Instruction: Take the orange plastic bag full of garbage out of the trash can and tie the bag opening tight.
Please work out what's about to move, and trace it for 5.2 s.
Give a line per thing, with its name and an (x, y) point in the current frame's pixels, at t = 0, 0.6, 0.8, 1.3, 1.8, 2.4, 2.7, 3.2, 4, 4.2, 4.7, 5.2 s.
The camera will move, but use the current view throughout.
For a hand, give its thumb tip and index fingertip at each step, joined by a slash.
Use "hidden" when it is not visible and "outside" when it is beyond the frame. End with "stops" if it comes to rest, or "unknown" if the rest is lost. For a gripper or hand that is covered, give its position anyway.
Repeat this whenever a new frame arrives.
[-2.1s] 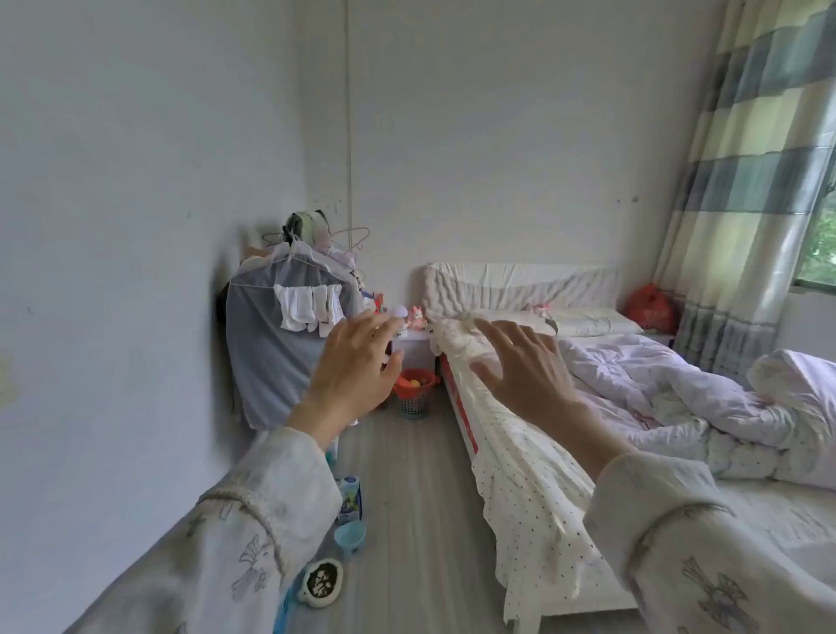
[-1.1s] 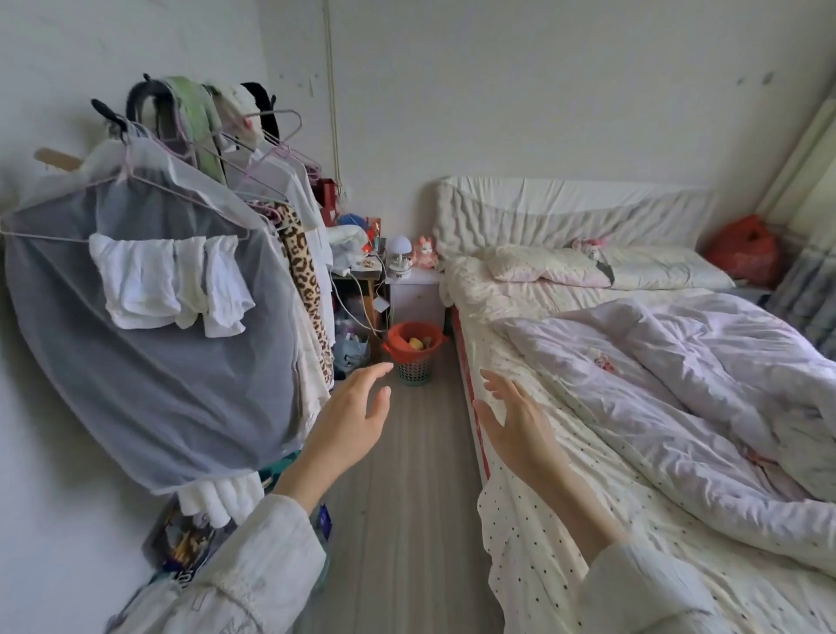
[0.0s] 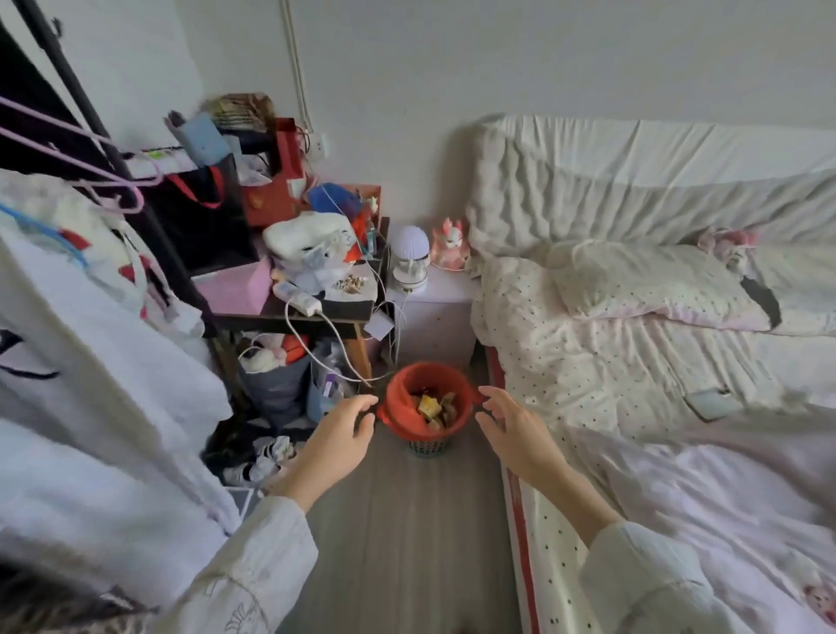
left hand: (371, 414)/(377, 397) (390, 384)/(393, 376) (395, 407)/(400, 396) (416, 443)/(418, 419) (409, 452)/(419, 423) (414, 442)/(414, 421) (407, 425)/(411, 421) (397, 405)/(401, 405) (384, 391)/(371, 379) (387, 394)/(379, 392) (394, 362)/(397, 366) (405, 357)/(406, 350)
right hand: (477, 410)/(477, 384) (437, 384)/(436, 375) (430, 406)/(428, 398) (429, 446)/(430, 429) (428, 439)/(426, 427) (430, 425)/(429, 429) (420, 432)/(425, 424) (441, 417)/(441, 408) (474, 399)/(474, 408) (470, 392)/(473, 393) (458, 372)/(456, 373) (448, 363)/(446, 360)

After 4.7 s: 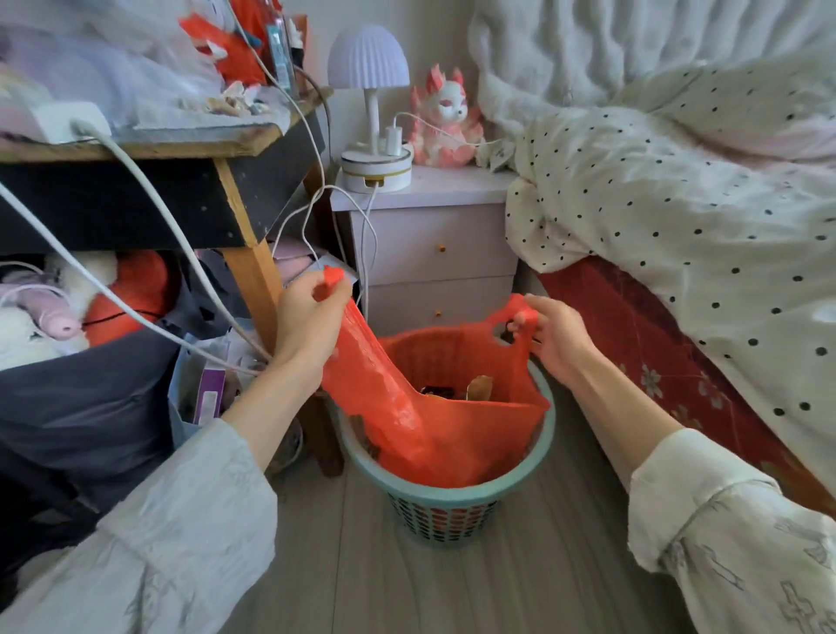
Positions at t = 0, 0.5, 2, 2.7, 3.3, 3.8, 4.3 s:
orange plastic garbage bag: (441, 412) (417, 416) (423, 472) (422, 442) (278, 388) outside outside
teal perforated plastic trash can: (447, 494) (420, 501) (425, 515) (428, 526) (437, 459) stops
left hand: (344, 270)/(355, 286) (372, 231)/(375, 208) (398, 341)/(388, 336) (354, 295)/(365, 319) (93, 105)/(116, 155) (23, 456)/(33, 492) (125, 566)/(138, 564)
right hand: (523, 302)/(519, 304) (506, 256)/(497, 256) (524, 382)/(512, 404) (509, 318)/(500, 348) (368, 173)/(363, 220) (183, 430)/(183, 474) (237, 534)/(244, 552)

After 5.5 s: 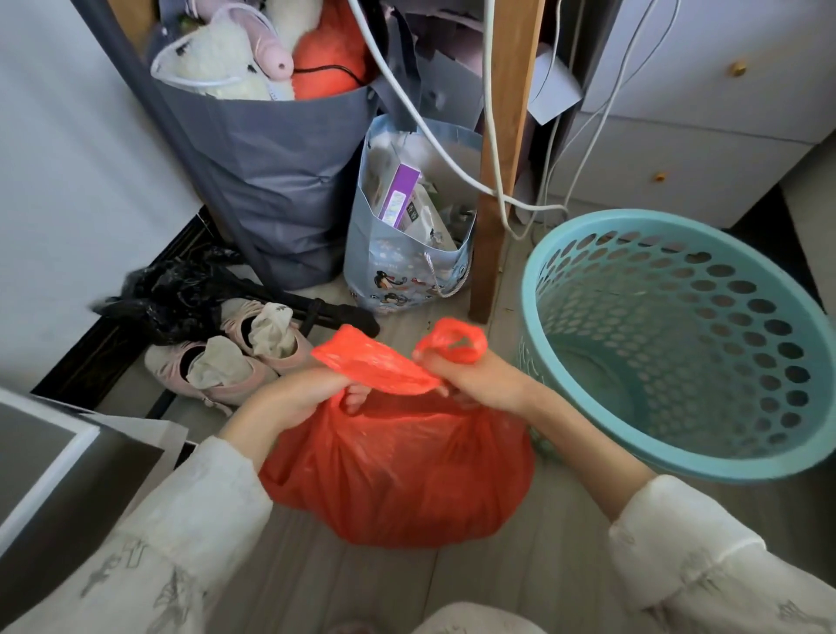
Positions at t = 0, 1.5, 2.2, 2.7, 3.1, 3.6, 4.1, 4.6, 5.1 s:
orange plastic garbage bag: (402, 464) (404, 461) (377, 474) (378, 471) (385, 480) (385, 455) (396, 465) stops
left hand: (368, 379)/(363, 392) (363, 306)/(387, 311) (255, 384)/(251, 381) (346, 384)/(345, 373) (313, 357)/(331, 378) (298, 350)/(313, 370) (348, 279)/(357, 319) (399, 260)/(403, 287) (404, 372)/(389, 386)
right hand: (410, 352)/(434, 385) (421, 333)/(400, 336) (470, 367)/(460, 409) (428, 370)/(445, 390) (409, 373)/(401, 393) (461, 332)/(465, 377) (425, 361)/(425, 381) (371, 389)/(388, 406) (408, 362)/(402, 395)

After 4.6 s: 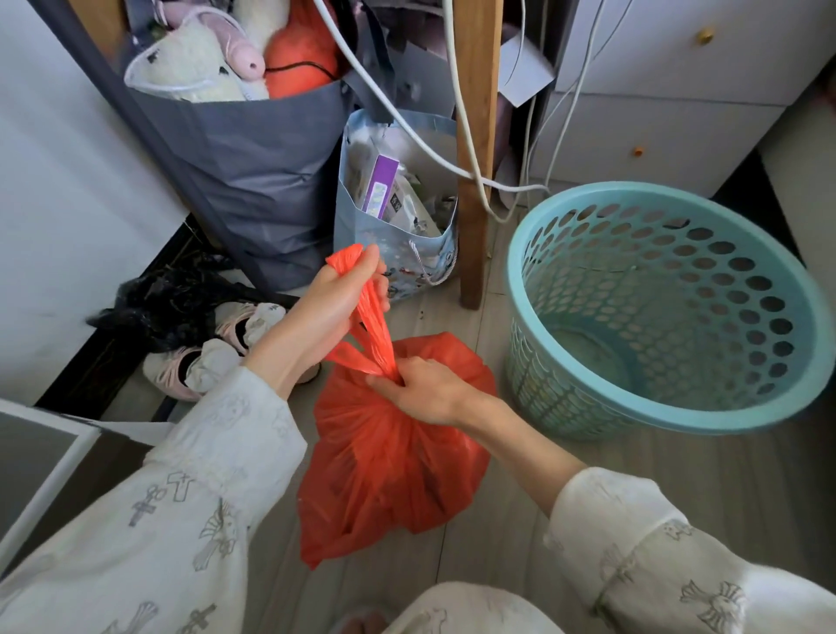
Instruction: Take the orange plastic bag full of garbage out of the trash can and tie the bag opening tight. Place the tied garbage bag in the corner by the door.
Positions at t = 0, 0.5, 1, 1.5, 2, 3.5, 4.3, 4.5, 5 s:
orange plastic garbage bag: (389, 447) (395, 448) (404, 433) (406, 446) (422, 444) (434, 430) (545, 394) hidden hidden
left hand: (380, 245)/(386, 272) (394, 355)/(380, 370) (376, 315)/(388, 375) (425, 399)/(435, 378) (420, 379)/(425, 379) (392, 396)/(384, 411) (336, 274)/(351, 282) unknown
right hand: (363, 375)/(382, 391) (397, 346)/(393, 377) (431, 348)/(446, 377) (432, 399)/(432, 393) (429, 374)/(438, 360) (465, 343)/(469, 332) (460, 201)/(466, 230) unknown

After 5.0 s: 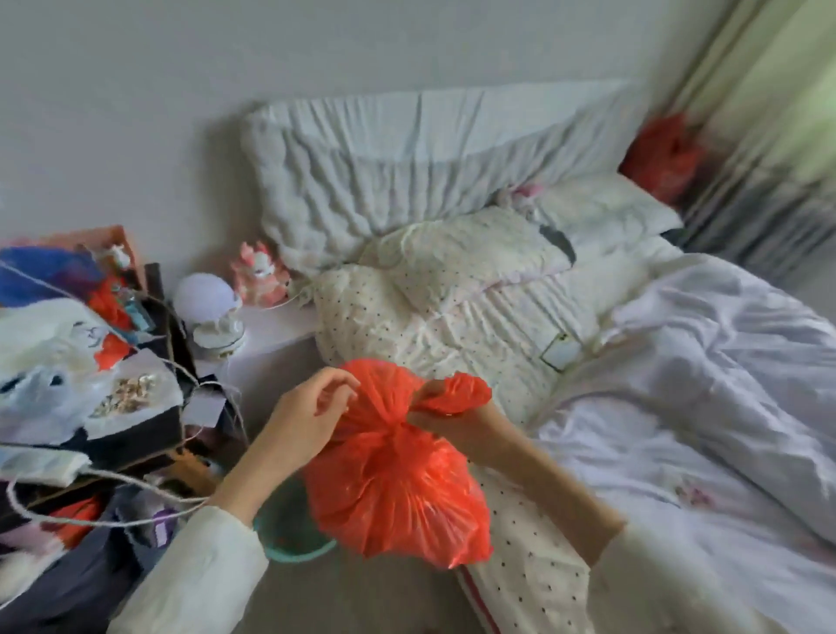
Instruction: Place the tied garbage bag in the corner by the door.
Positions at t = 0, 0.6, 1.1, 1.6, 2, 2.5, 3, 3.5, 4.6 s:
left hand: (349, 387)/(365, 387) outside unknown
right hand: (412, 419)/(413, 422) outside unknown

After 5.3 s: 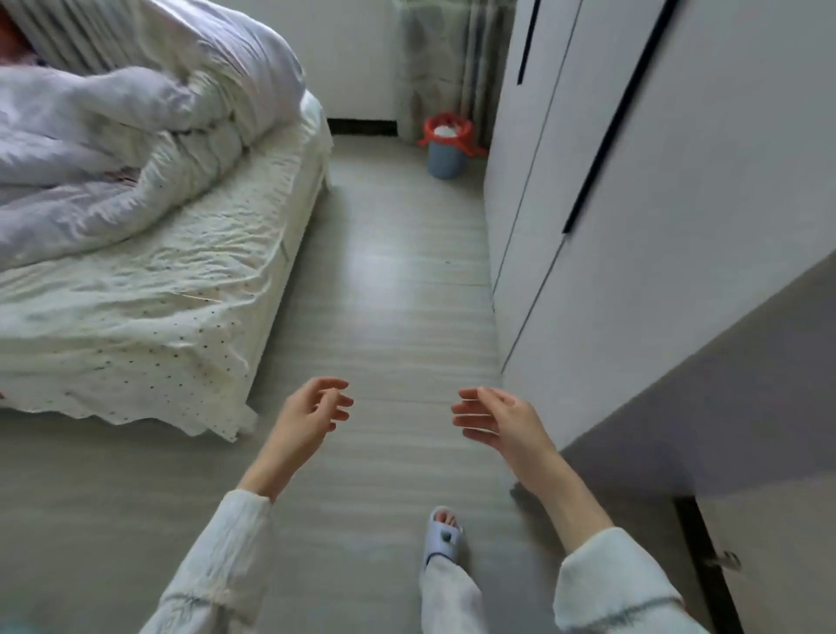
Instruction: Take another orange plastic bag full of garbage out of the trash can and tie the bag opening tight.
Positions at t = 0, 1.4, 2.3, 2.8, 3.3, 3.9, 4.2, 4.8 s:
left hand: (336, 391)/(351, 385) (352, 47)/(358, 44) outside outside outside outside (60, 20)/(62, 21) (100, 120)/(95, 117)
right hand: (477, 391)/(457, 399) (413, 31)/(405, 33) outside outside outside outside (68, 8)/(70, 15) (106, 107)/(94, 108)

